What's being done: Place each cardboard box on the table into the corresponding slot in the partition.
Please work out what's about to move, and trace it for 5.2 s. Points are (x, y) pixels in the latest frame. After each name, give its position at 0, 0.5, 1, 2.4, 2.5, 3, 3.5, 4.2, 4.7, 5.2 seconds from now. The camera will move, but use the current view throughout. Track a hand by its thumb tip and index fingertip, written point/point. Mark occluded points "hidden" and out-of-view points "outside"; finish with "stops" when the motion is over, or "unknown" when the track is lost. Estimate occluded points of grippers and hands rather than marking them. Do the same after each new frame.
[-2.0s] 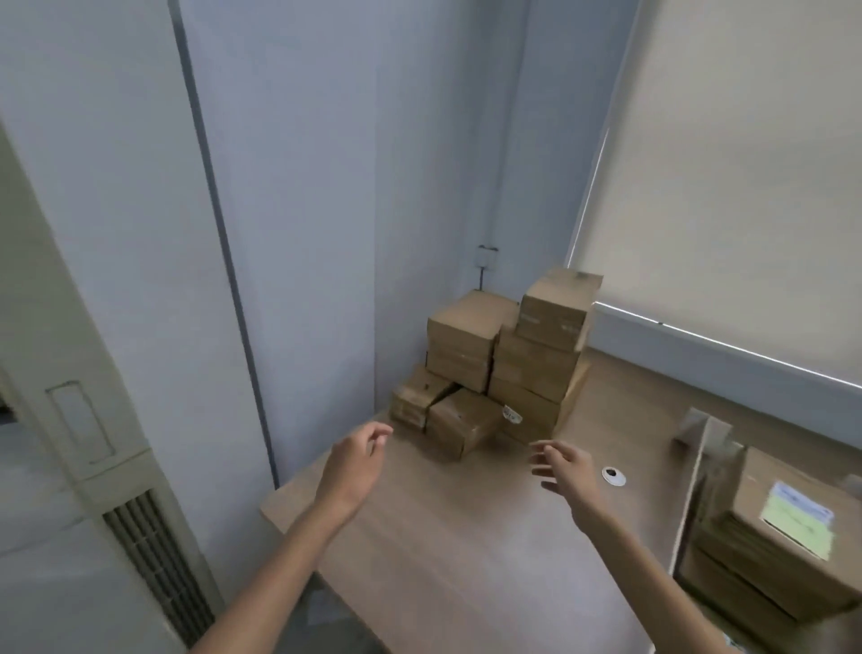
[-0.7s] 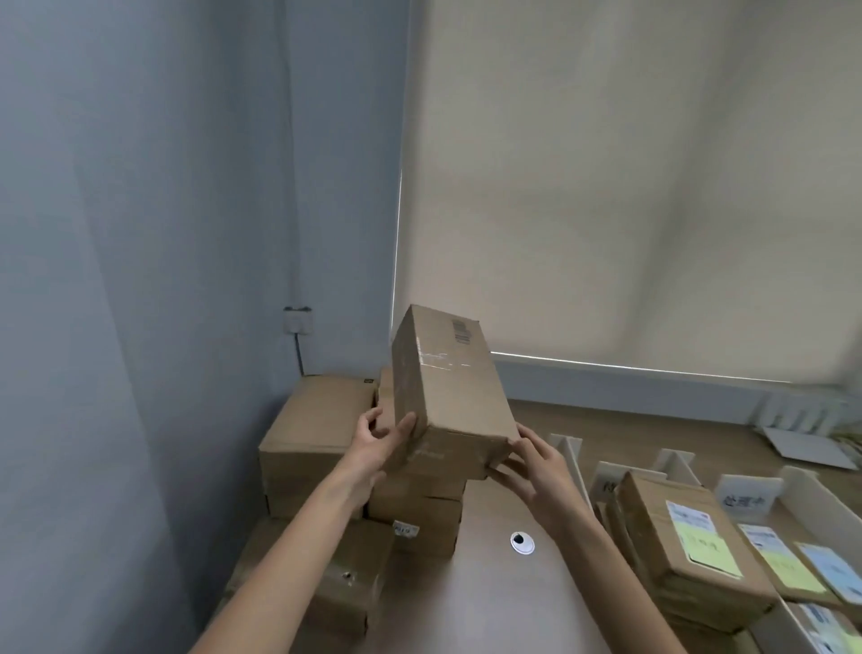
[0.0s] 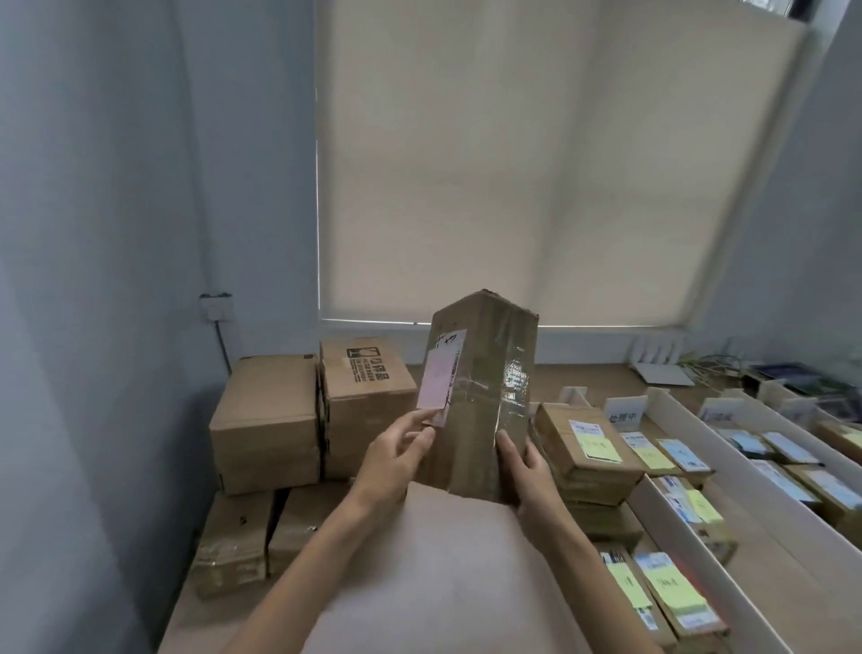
narrow cardboard box with pink note: (477, 395) (504, 456) (709, 556) (839, 550) (817, 543) (763, 537) (754, 531) stops
left hand: (431, 426)/(440, 405) (492, 491)/(463, 442) (695, 575)/(642, 515) (817, 538)/(795, 523) (801, 527)/(781, 514) (762, 533)/(751, 527) (730, 585)/(720, 573) outside (416, 551)/(418, 537) (349, 471)/(357, 464)
right hand: (495, 430)/(489, 420) (568, 486)/(542, 471) (754, 616)/(733, 577) outside/(856, 553) (846, 552)/(834, 546) (794, 545)/(783, 543) (768, 532)/(751, 527) (650, 565)/(641, 579) (497, 429)/(486, 435) (406, 378)/(410, 390)

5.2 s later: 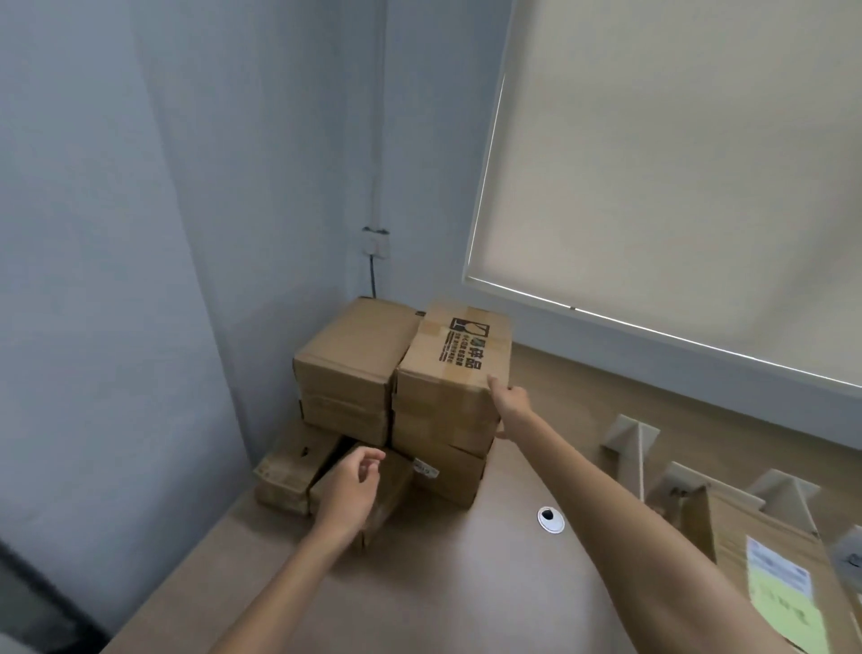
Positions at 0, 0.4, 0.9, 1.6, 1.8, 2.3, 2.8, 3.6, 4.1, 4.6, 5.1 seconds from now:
taped cardboard box with black print and pink note, marked 2786: (454, 376) (461, 385) (497, 452) (577, 574) (546, 601) outside outside outside outside outside outside
left hand: (374, 460)/(387, 456) (360, 435)/(373, 430) (405, 521)/(423, 511) outside outside/(353, 624) outside unknown
right hand: (491, 376)/(497, 392) (495, 388)/(500, 396) (611, 585)/(577, 560) outside outside outside unknown

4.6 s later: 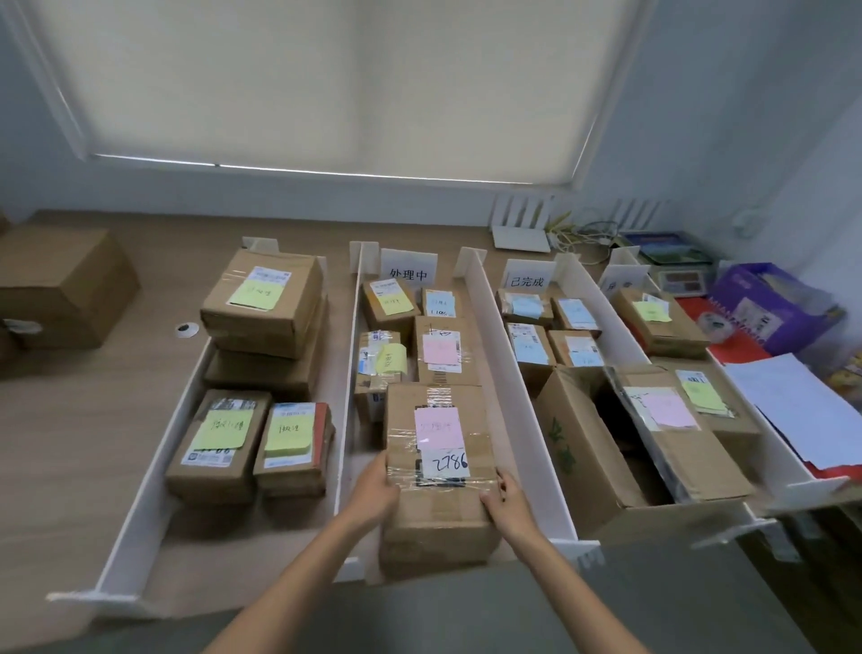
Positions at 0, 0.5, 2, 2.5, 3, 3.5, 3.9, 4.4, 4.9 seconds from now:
taped cardboard box with black print and pink note, marked 2786: (439, 469) (412, 456) stops
large cardboard box with shipping label and curled pink note: outside outside outside outside outside outside outside outside (39, 318)
left hand: (408, 477)/(412, 452) (262, 491)/(269, 467) outside outside outside outside outside outside outside
right hand: (487, 495)/(486, 474) (395, 475)/(387, 462) outside outside outside outside outside outside outside

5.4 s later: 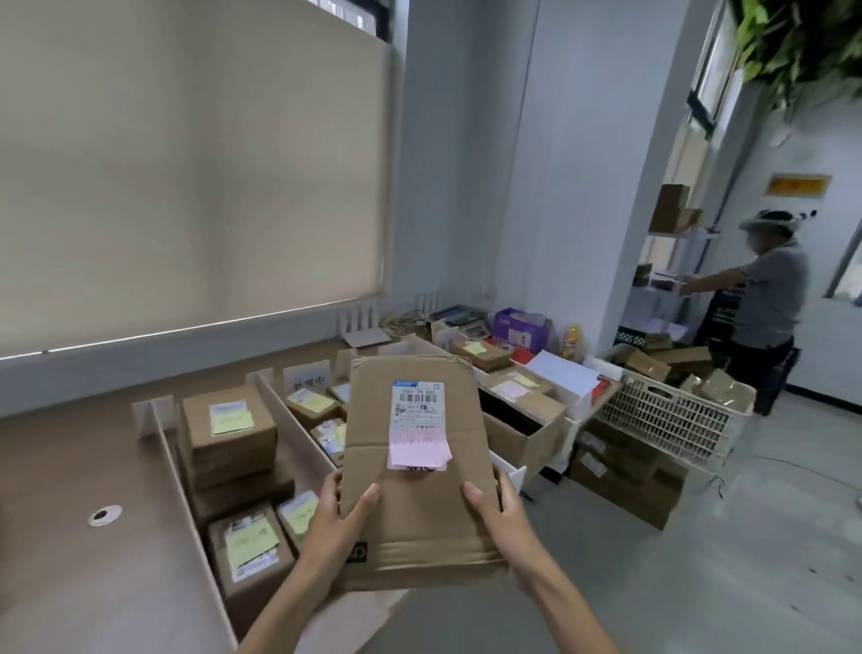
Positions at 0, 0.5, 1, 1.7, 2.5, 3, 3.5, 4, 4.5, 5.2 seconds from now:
large cardboard box with shipping label and curled pink note: (415, 469) (481, 453) (514, 371) (509, 378) (497, 380) stops
left hand: (378, 486)/(360, 470) (466, 440)/(437, 436) (505, 358)/(491, 359) (533, 360)/(520, 367) (451, 380)/(444, 383) (338, 490)/(324, 490) outside outside outside outside
right hand: (460, 482)/(474, 458) (526, 446)/(522, 440) (557, 349)/(554, 350) (554, 355)/(547, 355) (476, 367)/(466, 368) (391, 429)/(378, 439) (168, 515)/(153, 534) outside outside outside

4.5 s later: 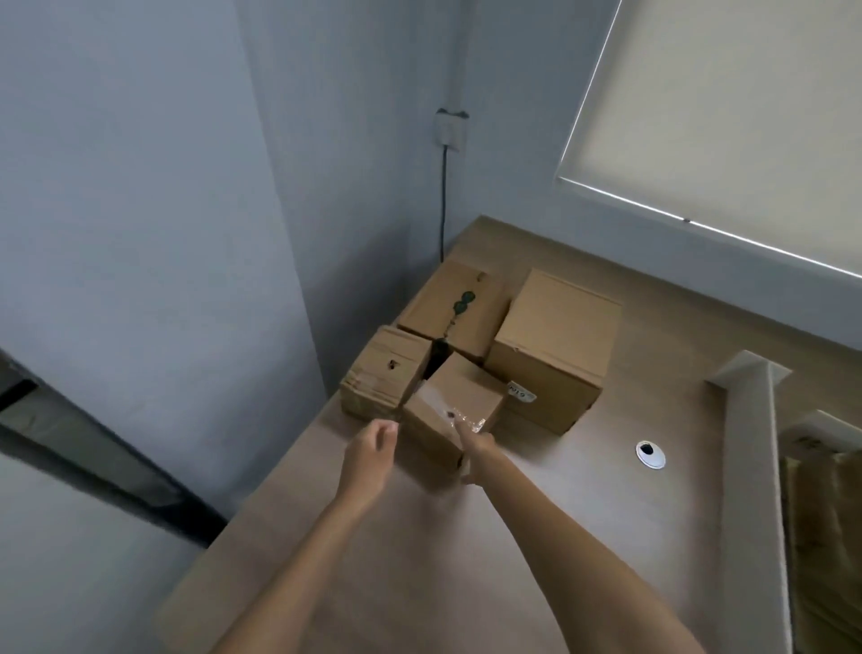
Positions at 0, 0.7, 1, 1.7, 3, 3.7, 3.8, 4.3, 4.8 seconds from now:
small cardboard box with yellow note: (454, 409) (498, 523) outside hidden hidden hidden hidden hidden hidden
left hand: (391, 424)/(397, 425) (441, 539)/(414, 508) outside unknown
right hand: (454, 414)/(472, 435) (541, 594)/(526, 571) outside unknown

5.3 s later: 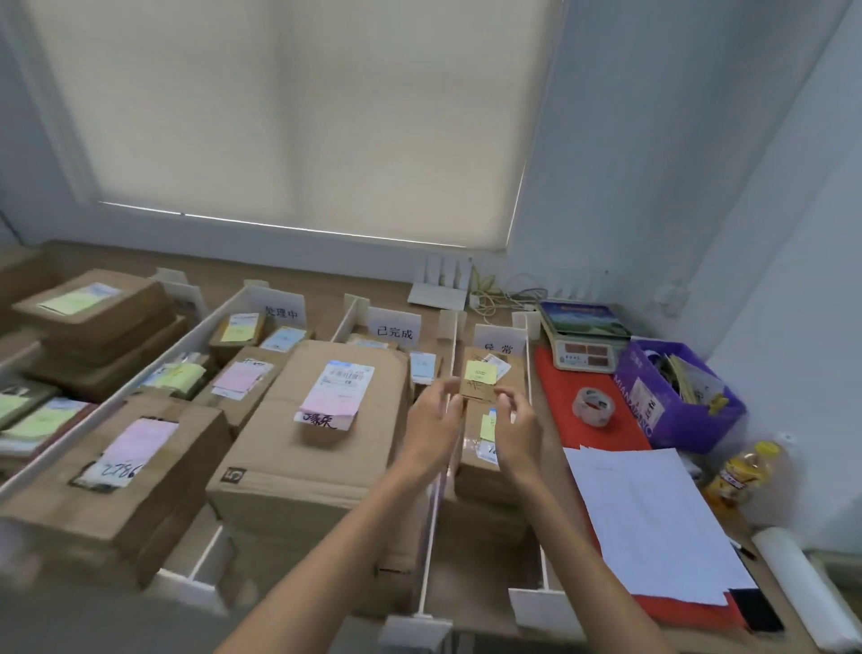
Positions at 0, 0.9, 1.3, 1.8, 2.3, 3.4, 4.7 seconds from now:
left hand: (456, 394)/(462, 380) outside outside outside outside outside outside
right hand: (502, 397)/(491, 391) outside outside outside outside outside outside

